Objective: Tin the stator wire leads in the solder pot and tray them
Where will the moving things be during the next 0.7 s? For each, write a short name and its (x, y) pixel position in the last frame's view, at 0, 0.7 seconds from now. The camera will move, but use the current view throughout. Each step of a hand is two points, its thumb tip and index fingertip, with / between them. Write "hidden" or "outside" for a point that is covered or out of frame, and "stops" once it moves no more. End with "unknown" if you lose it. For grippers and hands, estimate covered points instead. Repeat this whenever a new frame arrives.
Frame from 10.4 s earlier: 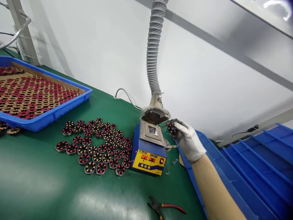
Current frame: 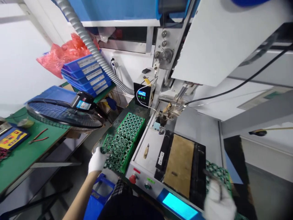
green circuit board panel: (218, 178) (184, 159)
left hand: (111, 151)/(104, 149) (182, 172)/(175, 151)
right hand: (203, 177)/(197, 170) (191, 151)/(195, 145)

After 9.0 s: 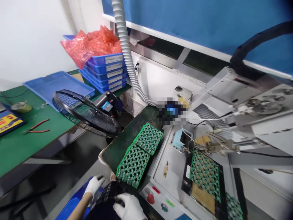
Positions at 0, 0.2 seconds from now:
left hand: (111, 173)/(108, 176) (100, 192)/(97, 197)
right hand: (115, 206)/(114, 199) (122, 202)/(121, 195)

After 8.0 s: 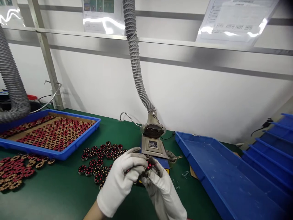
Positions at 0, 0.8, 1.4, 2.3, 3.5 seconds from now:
round stator with red windings: (147, 167) (140, 172) (140, 174) (146, 171) (148, 176)
left hand: (140, 168)/(148, 165) (131, 159)/(136, 158) (138, 175)/(146, 173) (134, 171)/(139, 161) (135, 176)/(143, 169)
right hand: (149, 169)/(151, 158) (147, 172)/(144, 159) (146, 172)/(146, 159) (154, 173)/(149, 161) (155, 177)/(150, 163)

